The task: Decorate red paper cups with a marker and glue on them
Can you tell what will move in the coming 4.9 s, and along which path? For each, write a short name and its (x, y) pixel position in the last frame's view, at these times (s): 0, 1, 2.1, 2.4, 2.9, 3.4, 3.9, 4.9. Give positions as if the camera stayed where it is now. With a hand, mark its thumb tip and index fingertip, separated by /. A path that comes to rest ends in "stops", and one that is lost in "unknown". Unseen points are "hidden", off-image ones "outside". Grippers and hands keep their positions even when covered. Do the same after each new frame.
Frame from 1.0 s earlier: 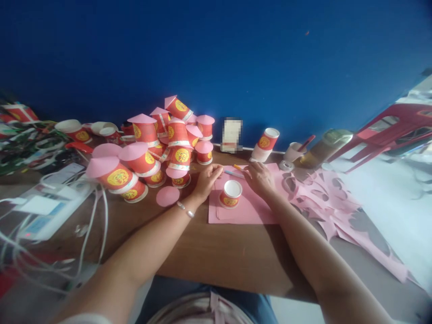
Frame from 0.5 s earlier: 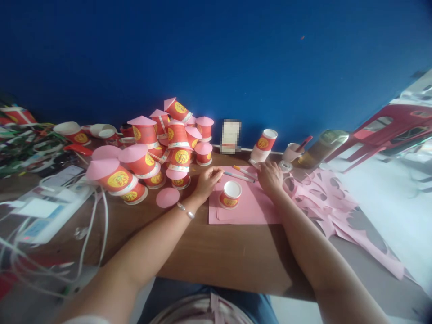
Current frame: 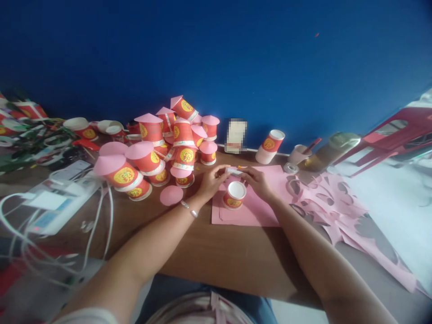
red paper cup with gold emblem: (235, 195) (235, 195) (235, 195) (235, 195) (235, 195) (235, 195) (234, 188) (231, 183)
small white glue tube: (235, 171) (234, 174) (232, 172) (232, 173) (234, 174) (250, 167) (250, 166) (252, 171)
left hand: (232, 173)/(229, 166) (233, 178)/(231, 170) (233, 175)/(230, 171) (233, 176)/(230, 172) (235, 177)/(231, 171) (229, 180)/(232, 172) (244, 199)/(239, 182) (242, 192)/(235, 177)
right hand: (241, 172)/(237, 171) (241, 172)/(240, 171) (240, 171)/(240, 178) (240, 171)/(241, 181) (241, 173)/(239, 176) (257, 162)/(256, 173) (254, 165)/(254, 166) (250, 167)/(252, 170)

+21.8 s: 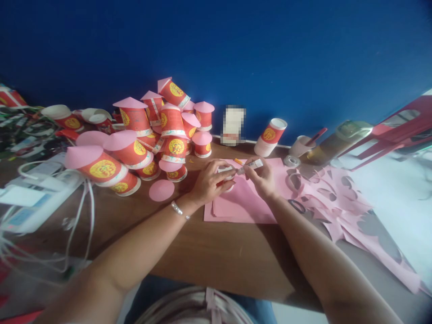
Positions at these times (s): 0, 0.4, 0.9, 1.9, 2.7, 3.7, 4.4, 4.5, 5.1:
small white glue tube: (251, 167) (254, 164) (254, 164) (250, 162) hidden hidden (241, 181) (241, 181) hidden
left hand: (233, 181)/(239, 172) (232, 180)/(239, 174) (231, 179)/(239, 173) (230, 178)/(226, 160) (229, 177)/(220, 153) (223, 176)/(231, 157) (228, 177)/(230, 156) (228, 176)/(218, 149) (235, 183)/(232, 165)
right hand: (242, 165)/(247, 166) (248, 160)/(251, 165) (249, 160)/(252, 165) (245, 161)/(250, 161) (241, 173)/(241, 177) (234, 170)/(229, 159) (243, 161)/(246, 172) (244, 159)/(245, 167) (244, 181)/(237, 167)

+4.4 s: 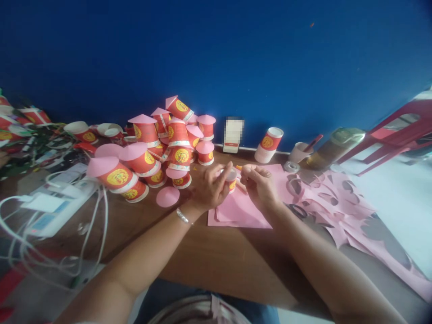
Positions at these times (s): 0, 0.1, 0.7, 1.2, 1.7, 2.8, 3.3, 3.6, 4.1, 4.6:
left hand: (229, 183)/(230, 163) (230, 182)/(219, 157) (237, 189)/(233, 172) (237, 191)/(234, 173) (237, 191)/(233, 173) (239, 196)/(233, 173) (238, 195)/(233, 174) (238, 195)/(232, 175) (238, 195)/(237, 172) (237, 194)/(232, 170)
right hand: (243, 168)/(246, 177) (244, 166)/(245, 173) (245, 186)/(238, 173) (247, 187)/(242, 174) (247, 185)/(239, 177) (248, 188)/(243, 173) (249, 187)/(241, 173) (249, 186)/(241, 174) (248, 185)/(244, 170) (247, 185)/(243, 171)

